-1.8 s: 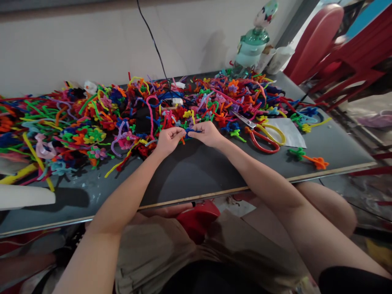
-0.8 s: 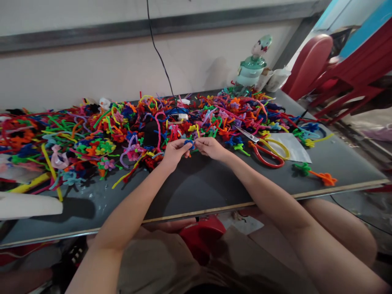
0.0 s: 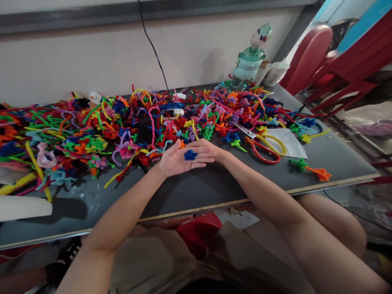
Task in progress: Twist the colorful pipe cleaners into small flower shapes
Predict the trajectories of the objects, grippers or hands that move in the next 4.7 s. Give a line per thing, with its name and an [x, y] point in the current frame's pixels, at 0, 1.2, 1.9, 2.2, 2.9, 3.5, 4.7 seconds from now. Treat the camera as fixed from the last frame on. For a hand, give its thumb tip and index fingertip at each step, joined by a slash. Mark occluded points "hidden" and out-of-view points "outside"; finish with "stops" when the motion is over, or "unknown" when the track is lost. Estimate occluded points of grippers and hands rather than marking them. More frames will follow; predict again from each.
small blue pipe cleaner flower: [190, 155] [170, 134] [182, 142] [188, 135] [186, 134] [181, 134] [185, 139]
left hand: [181, 134]/[210, 153] [149, 121]/[182, 120] [167, 124]/[191, 128] [183, 134]/[185, 132] [186, 135]/[185, 138] [183, 135]/[180, 132] [187, 138]/[186, 140]
right hand: [185, 152]/[183, 154] [195, 132]/[192, 132] [187, 141]/[183, 141] [192, 135]/[188, 136] [188, 138]/[188, 138] [189, 138]/[184, 134] [189, 139]/[186, 140]

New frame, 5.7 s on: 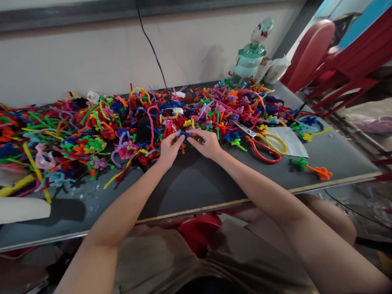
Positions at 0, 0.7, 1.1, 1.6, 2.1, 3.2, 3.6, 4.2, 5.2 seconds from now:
small blue pipe cleaner flower: [185, 136] [186, 137] [188, 139] [188, 139] [189, 139] [193, 145] [193, 145] [190, 143] [188, 140]
left hand: [186, 136]/[184, 139] [188, 139]/[186, 137] [189, 139]/[186, 141] [189, 139]/[188, 141] [190, 138]/[189, 142] [194, 144]/[195, 145] [192, 143]/[191, 145] [192, 143]/[191, 145] [186, 141]/[187, 139]
right hand: [188, 139]/[185, 136] [193, 133]/[189, 133] [192, 135]/[190, 141] [190, 139]/[189, 137] [189, 139]/[188, 141] [194, 147]/[192, 143] [193, 147]/[191, 145] [192, 148]/[194, 148] [190, 145]/[186, 137]

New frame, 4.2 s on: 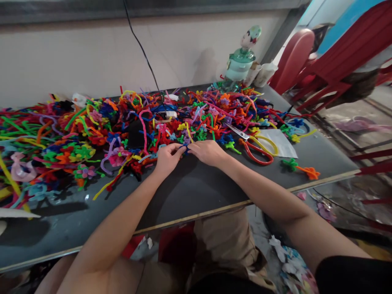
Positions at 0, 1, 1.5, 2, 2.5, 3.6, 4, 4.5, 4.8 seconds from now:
small blue pipe cleaner flower: [185, 148] [182, 145] [185, 147] [184, 147] [187, 142] stops
left hand: [187, 148]/[185, 150] [181, 146]/[182, 144] [185, 147]/[185, 149] [185, 146]/[185, 148] [188, 141]/[188, 145] [189, 138]/[187, 137] [189, 142]/[187, 141] [191, 140]/[189, 137] [190, 142]/[188, 140]
right hand: [187, 152]/[189, 152] [185, 149]/[180, 141] [188, 148]/[186, 147] [186, 149]/[187, 147] [189, 143]/[191, 145] [189, 143]/[190, 143] [195, 139]/[188, 138] [192, 140]/[188, 140] [191, 141]/[188, 141]

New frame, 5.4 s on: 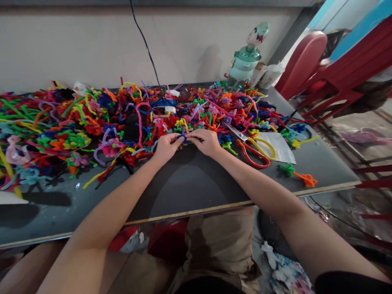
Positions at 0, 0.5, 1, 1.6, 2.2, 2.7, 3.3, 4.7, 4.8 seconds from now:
left hand: [186, 138]/[186, 140] [186, 138]/[185, 140] [187, 139]/[185, 142] [183, 137]/[181, 133] [183, 137]/[184, 139] [186, 143]/[184, 148] [186, 141]/[184, 147] [184, 137]/[182, 139] [184, 136]/[180, 139]

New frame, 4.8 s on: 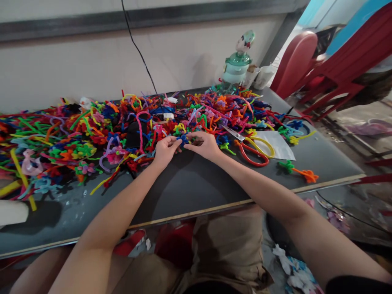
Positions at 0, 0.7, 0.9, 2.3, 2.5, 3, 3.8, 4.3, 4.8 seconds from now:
right hand: [183, 146]/[184, 138] [186, 144]/[183, 138] [187, 144]/[184, 140] [186, 141]/[184, 138] [185, 143]/[183, 141] [187, 144]/[184, 145] [186, 142]/[185, 143] [188, 140]/[189, 141] [185, 144]/[185, 146]

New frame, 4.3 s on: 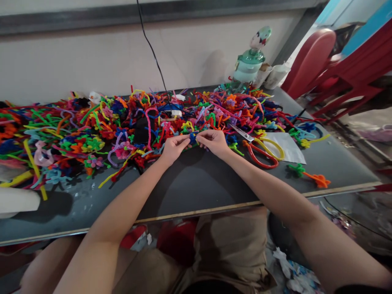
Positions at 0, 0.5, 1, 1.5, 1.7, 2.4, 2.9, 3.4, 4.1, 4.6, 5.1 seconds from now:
left hand: [191, 140]/[192, 136] [192, 141]/[190, 140] [193, 141]/[191, 141] [194, 143]/[191, 141] [194, 145]/[192, 143] [198, 144]/[193, 144] [200, 149]/[195, 146] [198, 142]/[192, 142] [197, 142]/[193, 141] [193, 140]/[193, 136] [191, 136]/[191, 138]
right hand: [195, 138]/[196, 139] [193, 142]/[192, 144] [196, 141]/[195, 144] [195, 143]/[195, 146] [194, 146]/[195, 148] [198, 143]/[197, 149] [196, 151]/[197, 151] [195, 140]/[197, 146] [193, 142]/[195, 144] [193, 136]/[194, 139] [193, 137]/[194, 141]

